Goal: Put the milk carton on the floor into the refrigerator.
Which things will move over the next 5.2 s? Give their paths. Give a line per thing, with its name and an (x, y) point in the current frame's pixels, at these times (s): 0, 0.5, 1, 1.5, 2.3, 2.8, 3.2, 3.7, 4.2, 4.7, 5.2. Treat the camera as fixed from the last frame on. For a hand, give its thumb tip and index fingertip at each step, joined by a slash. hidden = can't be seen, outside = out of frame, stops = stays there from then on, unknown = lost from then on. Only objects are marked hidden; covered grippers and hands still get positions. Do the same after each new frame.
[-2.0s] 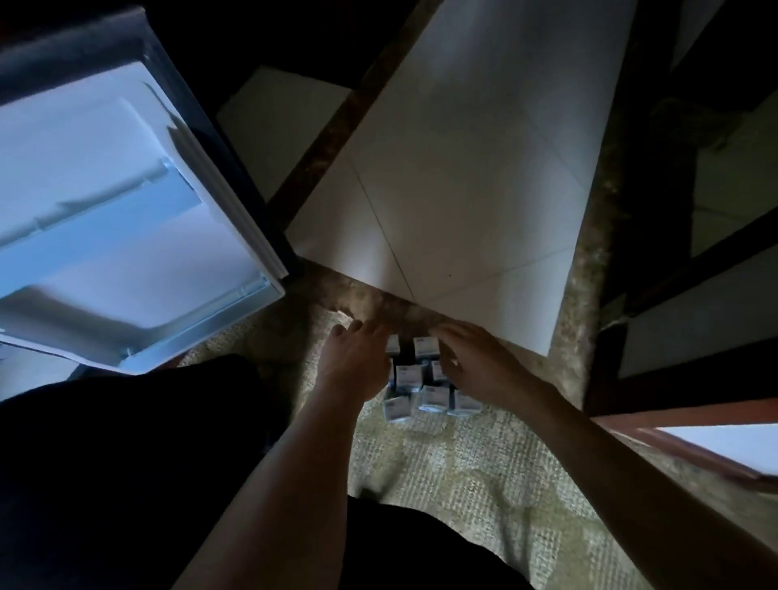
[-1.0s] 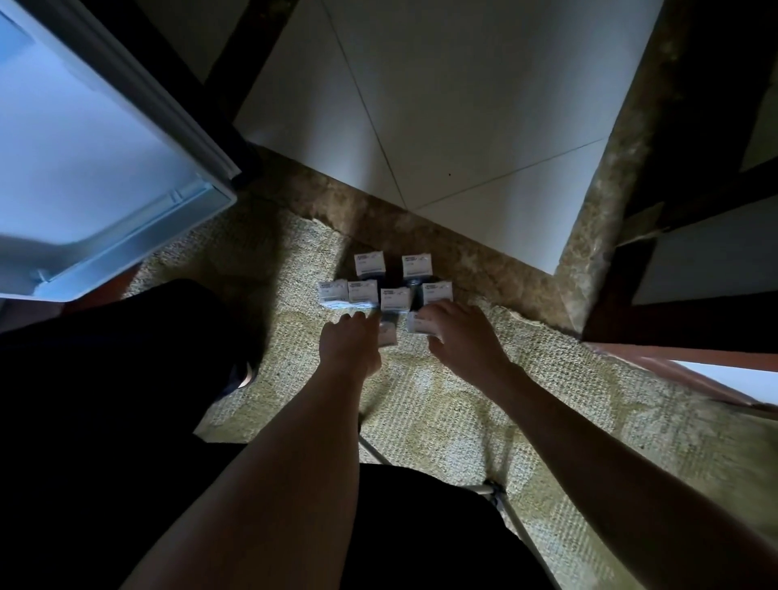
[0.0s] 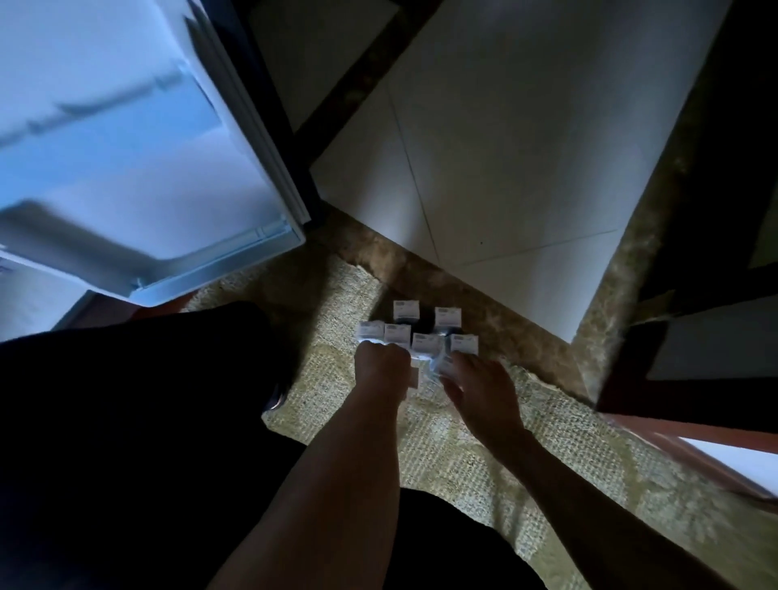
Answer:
blue and white milk carton: (408, 377) (428, 361) (384, 292) outside outside outside outside outside outside outside outside
blue and white milk carton: (442, 366) (476, 369) (455, 294) (168, 111) outside outside outside outside outside outside outside
left hand: (400, 376)/(394, 360) (419, 373)/(412, 334) (386, 312)/(361, 262) outside outside outside outside outside outside outside outside
right hand: (442, 377)/(445, 364) (476, 378)/(480, 345) (467, 299)/(467, 236) (188, 74)/outside outside outside outside outside outside outside outside

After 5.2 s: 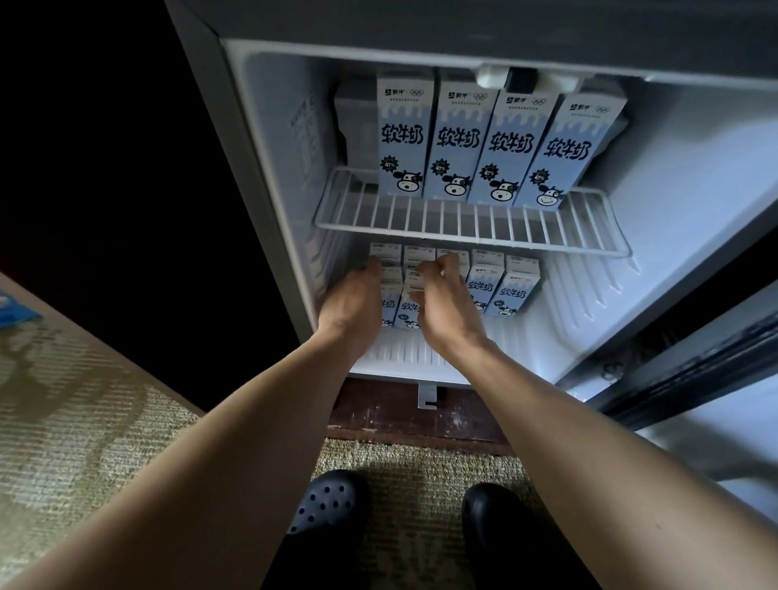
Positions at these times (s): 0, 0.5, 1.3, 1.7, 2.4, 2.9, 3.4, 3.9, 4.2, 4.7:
left hand: (363, 288)/(376, 269) (376, 286)/(369, 274) (382, 283)/(372, 281) (386, 290)/(378, 283) (396, 363)/(395, 286) (475, 536)/(478, 356) unknown
right hand: (432, 303)/(421, 275) (424, 298)/(421, 277) (422, 289)/(431, 281) (426, 291)/(432, 284) (442, 346)/(443, 310) outside/(652, 462) unknown

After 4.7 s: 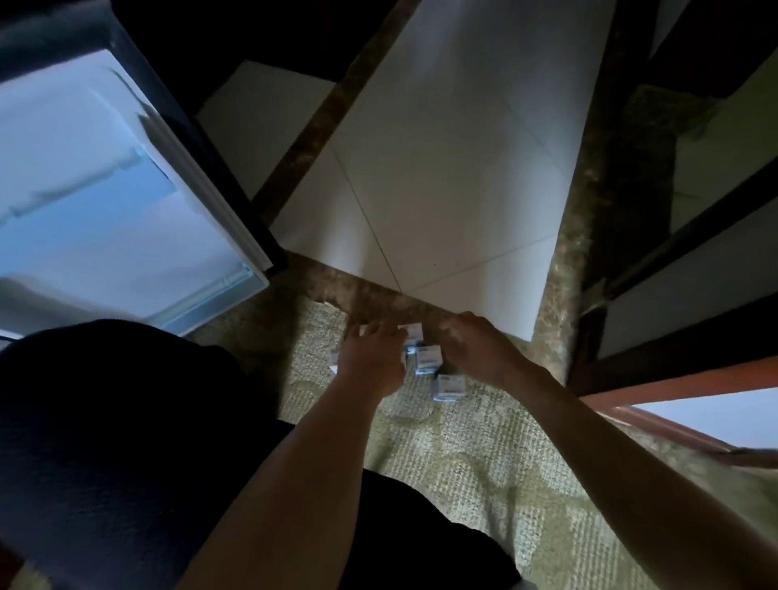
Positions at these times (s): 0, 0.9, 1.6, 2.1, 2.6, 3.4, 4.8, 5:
blue and white milk carton: (395, 365) (395, 365) (412, 387) (407, 363) (334, 327) outside outside outside
blue and white milk carton: (449, 388) (445, 383) (444, 383) (449, 374) (396, 344) outside outside outside
left hand: (400, 360)/(403, 326) (392, 391)/(398, 371) (408, 384)/(418, 377) (398, 369)/(409, 344) (323, 340)/(344, 314) outside outside outside
right hand: (444, 345)/(439, 332) (450, 400)/(447, 373) (450, 397)/(448, 375) (446, 385)/(450, 359) (396, 344)/(398, 307) outside outside outside

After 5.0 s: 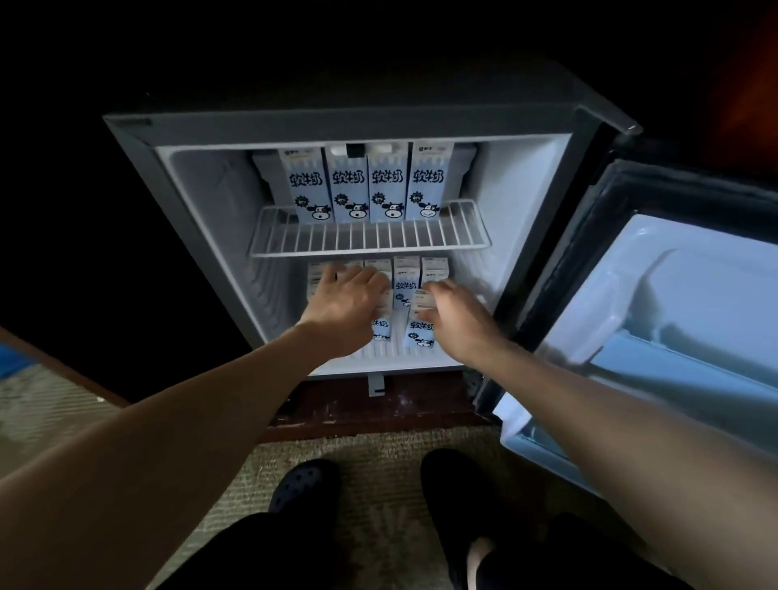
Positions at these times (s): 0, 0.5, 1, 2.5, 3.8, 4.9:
blue and white milk carton: (382, 315) (387, 297) (385, 302) (381, 307) stops
blue and white milk carton: (422, 319) (407, 298) (404, 300) (409, 307) stops
left hand: (369, 311)/(385, 284) (378, 292)/(388, 268) (375, 298)/(380, 274) unknown
right hand: (428, 312)/(424, 289) (418, 296)/(412, 281) (411, 297)/(409, 274) unknown

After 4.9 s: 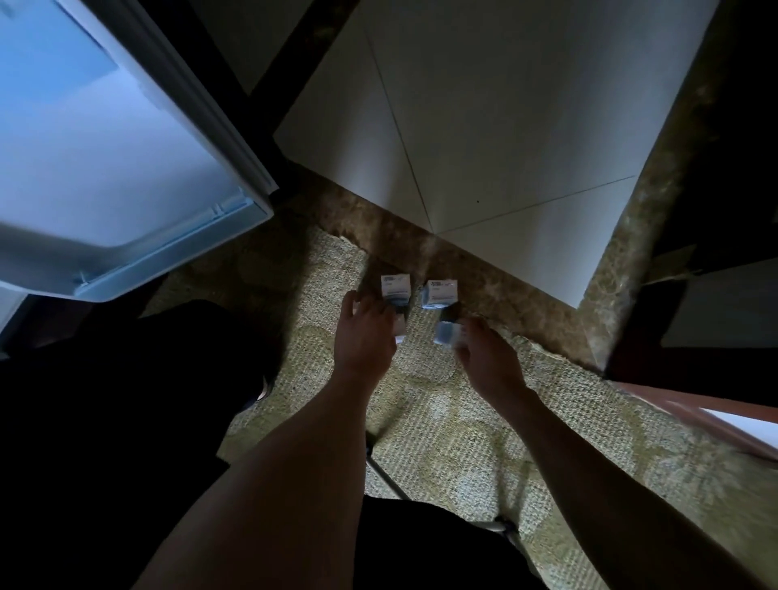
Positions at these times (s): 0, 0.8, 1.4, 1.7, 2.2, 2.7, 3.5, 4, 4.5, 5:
blue and white milk carton: (395, 326) (377, 328) outside hidden hidden outside outside outside outside outside
blue and white milk carton: (451, 333) (447, 317) outside outside outside outside outside outside outside outside
left hand: (388, 339)/(391, 319) (369, 314)/(369, 283) outside unknown
right hand: (457, 348)/(460, 327) (450, 327)/(453, 293) (85, 291)/(14, 190) outside outside outside outside outside outside outside

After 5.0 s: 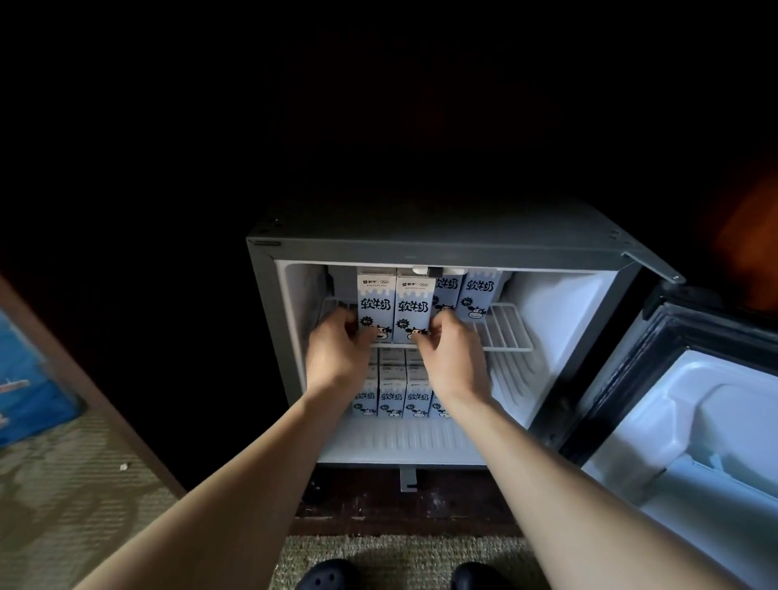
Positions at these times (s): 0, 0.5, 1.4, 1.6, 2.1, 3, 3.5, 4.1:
left hand: (371, 326)/(365, 323) (372, 357)/(372, 346) outside unknown
right hand: (418, 333)/(429, 331) (407, 368)/(422, 351) unknown

